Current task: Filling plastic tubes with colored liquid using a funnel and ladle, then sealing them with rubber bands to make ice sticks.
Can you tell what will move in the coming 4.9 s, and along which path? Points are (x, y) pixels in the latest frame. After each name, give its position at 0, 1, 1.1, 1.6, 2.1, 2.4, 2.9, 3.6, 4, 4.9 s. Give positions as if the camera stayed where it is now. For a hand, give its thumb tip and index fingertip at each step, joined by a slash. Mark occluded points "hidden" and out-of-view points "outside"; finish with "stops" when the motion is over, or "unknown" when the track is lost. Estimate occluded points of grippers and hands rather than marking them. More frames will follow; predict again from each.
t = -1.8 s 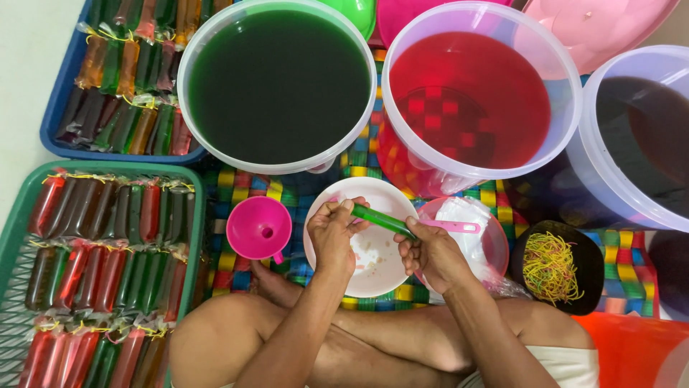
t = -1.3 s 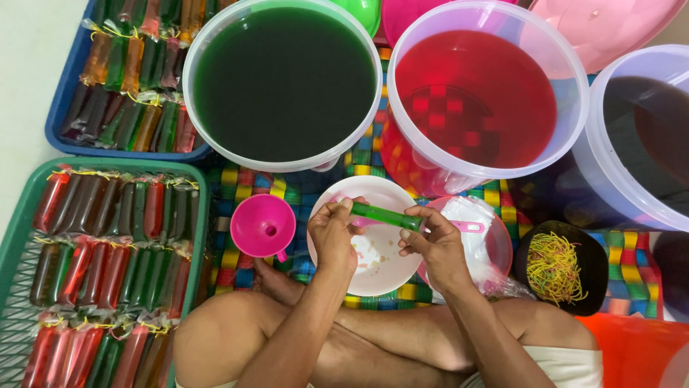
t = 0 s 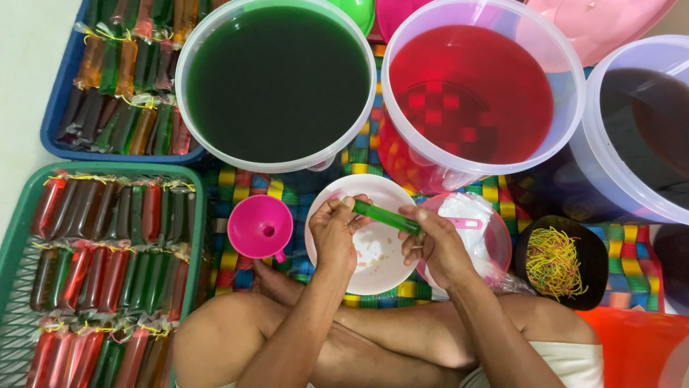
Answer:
right hand: (421, 211)/(403, 211) (395, 232)/(399, 219) (394, 235)/(400, 218) (416, 210)/(397, 237) (401, 227)/(401, 218) (401, 229)/(402, 218) (409, 215)/(395, 239) (410, 219)/(397, 215) (415, 213)/(400, 238) (438, 199)/(401, 217)

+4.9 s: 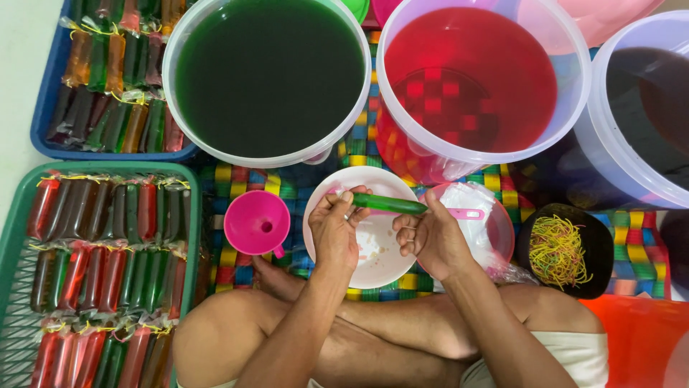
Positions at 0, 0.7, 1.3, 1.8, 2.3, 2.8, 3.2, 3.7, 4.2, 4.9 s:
green liquid-filled plastic tube: (388, 205) (388, 208) (390, 209) (390, 208) (394, 207) (409, 204) (450, 212) (490, 233) (500, 237) (498, 238)
left hand: (346, 192)/(344, 202) (349, 194)/(346, 204) (355, 192)/(349, 205) (352, 195)/(350, 206) (355, 194)/(353, 203) (366, 195)/(363, 205) (409, 201)/(404, 210) (447, 224)/(445, 229) (460, 228)/(457, 233) (458, 229)/(454, 234)
right hand: (435, 191)/(398, 210) (408, 216)/(407, 204) (422, 196)/(403, 225) (408, 214)/(406, 210) (412, 213)/(409, 205) (437, 210)/(433, 201) (493, 206)/(488, 202) (573, 222)/(573, 221) (562, 235)/(561, 228) (549, 231)/(543, 222)

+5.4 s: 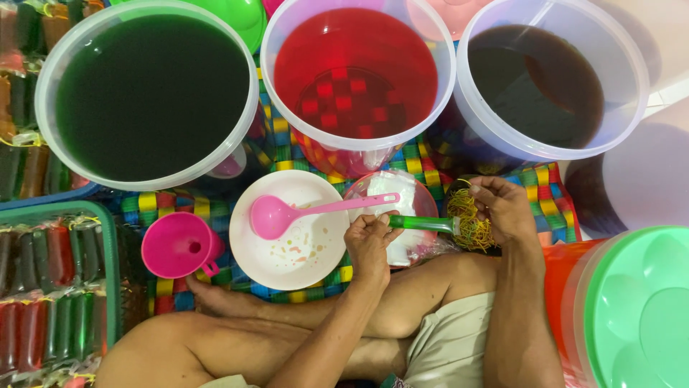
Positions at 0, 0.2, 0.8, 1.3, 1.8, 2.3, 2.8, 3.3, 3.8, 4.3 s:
green liquid-filled plastic tube: (421, 224) (419, 225) (376, 236) (353, 240) (356, 243) (349, 254) (350, 249) (355, 254) (337, 232) (330, 195)
yellow rubber band: (465, 183) (451, 189) (363, 200) (329, 206) (331, 216) (337, 215) (331, 209) (335, 219) (327, 213) (298, 220)
left hand: (383, 216)/(379, 224) (381, 215)/(378, 223) (343, 214)/(341, 220) (324, 216)/(324, 217) (325, 217)/(326, 217) (330, 226)/(329, 226) (328, 222)/(329, 223) (334, 227)/(334, 226) (316, 217)/(318, 217) (283, 202)/(278, 207)
right hand: (472, 188)/(471, 182) (460, 190)/(458, 185) (374, 197)/(371, 190) (339, 206)/(335, 201) (347, 220)/(340, 217) (354, 211)/(351, 208) (348, 209)/(344, 209) (344, 214)/(342, 217) (345, 217)/(343, 219) (312, 240)/(307, 242)

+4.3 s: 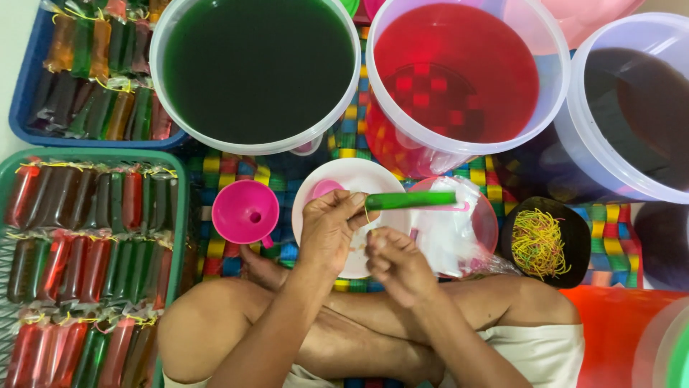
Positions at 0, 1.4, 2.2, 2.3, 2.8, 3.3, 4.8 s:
green liquid-filled plastic tube: (409, 199) (366, 240) (364, 229) (374, 241) (373, 249) (371, 252) (367, 243)
yellow rubber band: (367, 217) (381, 210) (379, 213) (379, 213) (378, 223) (382, 226) (373, 218)
left hand: (360, 196)/(354, 200) (360, 202)/(360, 201) (360, 203)/(358, 202) (358, 203)/(358, 203) (375, 218)/(373, 218) (377, 223)/(376, 224) (361, 210)/(360, 210)
right hand: (378, 240)/(372, 241) (401, 216)/(394, 218) (400, 221)/(395, 223) (398, 221)/(390, 222) (385, 231)/(381, 222) (396, 217)/(384, 219) (392, 221)/(386, 224)

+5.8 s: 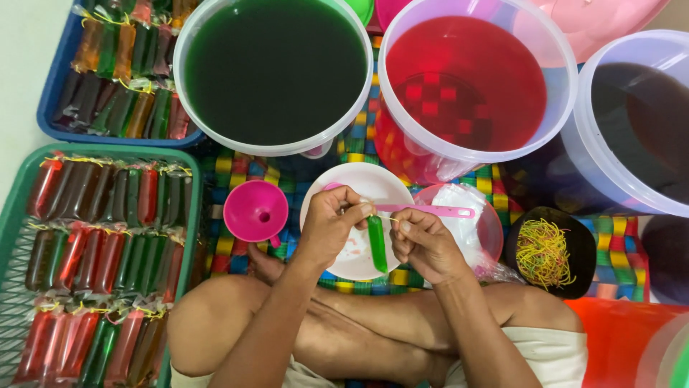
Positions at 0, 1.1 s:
green liquid-filled plastic tube: (378, 244) (390, 231)

